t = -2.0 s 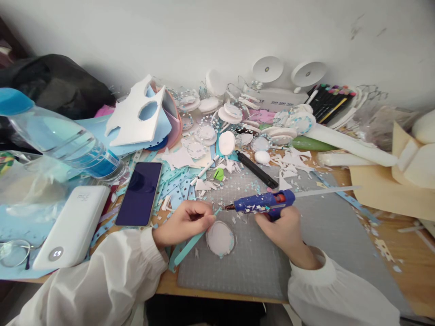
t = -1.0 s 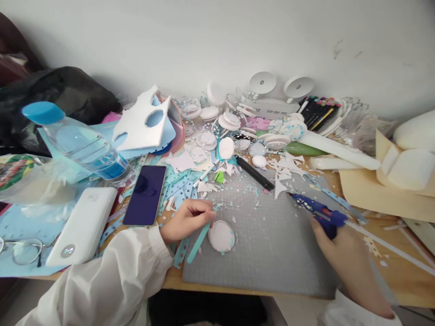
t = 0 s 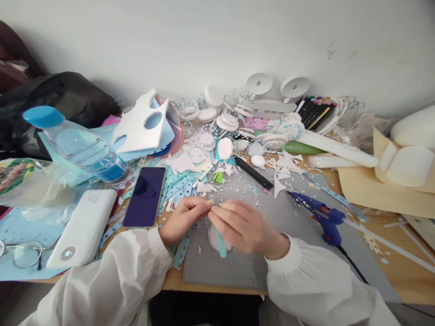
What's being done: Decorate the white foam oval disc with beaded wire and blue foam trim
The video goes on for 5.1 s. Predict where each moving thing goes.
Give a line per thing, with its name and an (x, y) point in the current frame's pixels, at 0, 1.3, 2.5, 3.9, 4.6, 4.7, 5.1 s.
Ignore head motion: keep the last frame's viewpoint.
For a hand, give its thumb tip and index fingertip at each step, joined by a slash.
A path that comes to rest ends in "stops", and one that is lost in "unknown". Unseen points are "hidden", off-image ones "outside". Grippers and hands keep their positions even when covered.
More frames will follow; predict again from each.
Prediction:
teal tweezers: (220, 235) (276, 213) (264, 205) (259, 202) (279, 189) (285, 188) (281, 189)
white foam disc with wire loops and blue trim: (217, 238) (229, 226) (229, 228) (228, 226) (226, 225) (224, 221) (220, 216)
left hand: (212, 202)/(205, 221) (224, 242)/(231, 214) (226, 240)/(230, 220) (224, 235)/(230, 216) (224, 238)/(230, 208) (221, 233)/(228, 202) (219, 228)/(225, 197)
right hand: (219, 221)/(211, 218) (256, 215)/(258, 212) (251, 207)/(252, 207) (249, 203)/(250, 206) (268, 188)/(268, 189) (272, 186)/(275, 186) (266, 185)/(271, 187)

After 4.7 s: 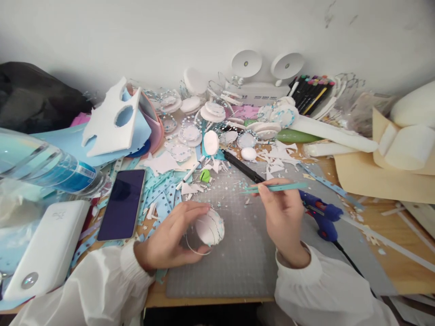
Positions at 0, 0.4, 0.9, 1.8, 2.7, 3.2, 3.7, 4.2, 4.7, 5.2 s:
blue hot glue gun: (318, 206) (318, 206) (318, 206) (318, 206) (318, 206) (318, 206) (318, 206) (318, 206) (318, 207) (343, 199)
teal tweezers: (275, 188) (270, 189) (253, 195) (241, 218) (238, 216) (238, 216) (203, 259) (180, 244) (174, 247) (174, 250)
white foam disc with wire loops and blue trim: (210, 227) (206, 221) (212, 237) (211, 254) stops
left hand: (206, 242)/(210, 210) (203, 238)/(206, 204) (210, 263)/(212, 217) (201, 222)/(205, 218) (202, 223)/(205, 226) (203, 224)/(207, 227) (195, 221)/(194, 243) (193, 217)/(187, 235) (194, 218)/(183, 237) (197, 221)/(183, 238)
right hand: (261, 187)/(264, 186) (255, 185)/(260, 187) (237, 190)/(240, 194) (229, 221)/(238, 222) (228, 219)/(236, 216) (229, 218)/(237, 215) (203, 255)/(192, 265) (262, 256)/(248, 255) (311, 225)/(320, 224) (307, 206)/(322, 219)

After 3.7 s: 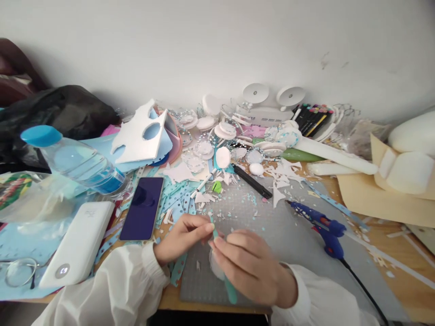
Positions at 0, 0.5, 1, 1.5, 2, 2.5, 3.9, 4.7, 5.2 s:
blue hot glue gun: (323, 221) (323, 221) (324, 222) (346, 213) (266, 209) (262, 213) (265, 212) (321, 233) (323, 230)
teal tweezers: (222, 258) (199, 246) (193, 248) (194, 251) (196, 248) (197, 253) (198, 253) (201, 254) (205, 252)
left hand: (215, 225)/(211, 246) (211, 222)/(204, 238) (212, 223)/(201, 240) (214, 225)/(201, 241) (212, 225)/(201, 240) (213, 231)/(197, 242) (215, 232)/(198, 245) (216, 227)/(208, 243) (212, 223)/(211, 241)
right hand: (223, 254)/(214, 262) (273, 262)/(261, 260) (319, 240)/(327, 240) (314, 220)/(328, 233) (255, 213)/(258, 206) (254, 218)/(258, 210) (255, 215)/(266, 206) (312, 238)/(325, 244) unknown

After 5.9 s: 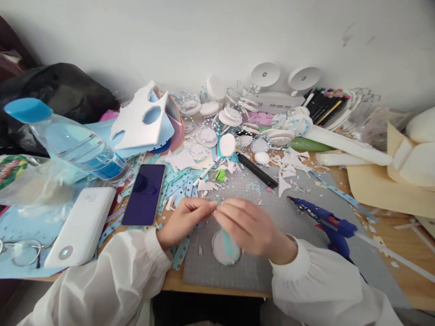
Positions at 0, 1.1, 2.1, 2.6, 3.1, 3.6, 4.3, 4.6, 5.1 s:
teal tweezers: (225, 234) (280, 191) (274, 211) (274, 211) (265, 204) (261, 203) (261, 202) stops
white foam disc with wire loops and blue trim: (226, 247) (232, 245) (230, 229) (229, 229) (229, 228) (230, 230) stops
left hand: (217, 204)/(210, 223) (227, 239)/(229, 231) (222, 225)/(221, 222) (221, 225)/(219, 224) (220, 225)/(218, 225) (220, 225)/(219, 227) (220, 224)/(218, 224) (220, 227)/(221, 228) (221, 223)/(219, 219)
right hand: (225, 220)/(215, 216) (266, 190)/(269, 191) (256, 213)/(258, 212) (255, 214)/(257, 212) (252, 209)/(253, 207) (249, 207)/(250, 206) (249, 207)/(250, 206) (246, 206)/(248, 206) (253, 204)/(250, 201)

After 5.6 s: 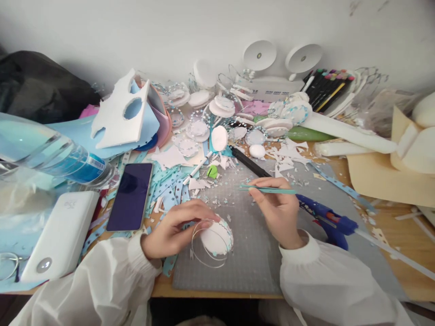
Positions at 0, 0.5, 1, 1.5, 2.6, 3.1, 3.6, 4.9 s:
teal tweezers: (269, 190) (261, 198) (250, 192) (247, 193) (242, 205) (240, 213) (242, 211) (256, 201)
left hand: (208, 226)/(222, 223) (211, 220)/(212, 212) (211, 229)/(231, 229) (196, 206)/(210, 204) (205, 210)/(211, 202) (204, 209)/(207, 213) (199, 206)/(203, 212) (202, 204)/(202, 206)
right hand: (252, 189)/(258, 188) (243, 195)/(245, 199) (237, 187)/(237, 191) (237, 189)/(239, 192) (232, 205)/(239, 207) (227, 215)/(234, 216) (231, 212)/(238, 213) (250, 201)/(256, 203)

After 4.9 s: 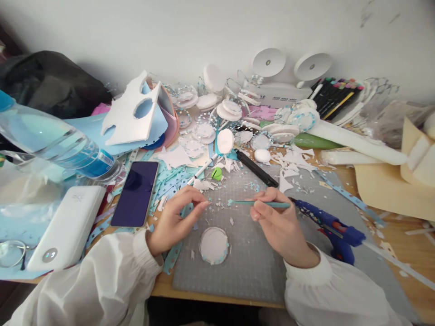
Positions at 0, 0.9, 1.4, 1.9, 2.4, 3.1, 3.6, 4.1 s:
blue hot glue gun: (333, 224) (333, 224) (333, 224) (331, 224) (384, 211) (267, 210) stops
teal tweezers: (262, 204) (255, 265) (199, 253) (180, 250) (182, 250) (185, 251) stops
left hand: (207, 204)/(207, 207) (200, 206)/(205, 213) (209, 222)/(200, 239) (207, 226)/(185, 238) (210, 226)/(184, 237) (213, 230)/(182, 233) stops
right hand: (256, 203)/(261, 206) (243, 248)/(233, 256) (228, 257)/(212, 253) (324, 240)/(333, 237) (326, 213)/(342, 231) (254, 215)/(266, 233) stops

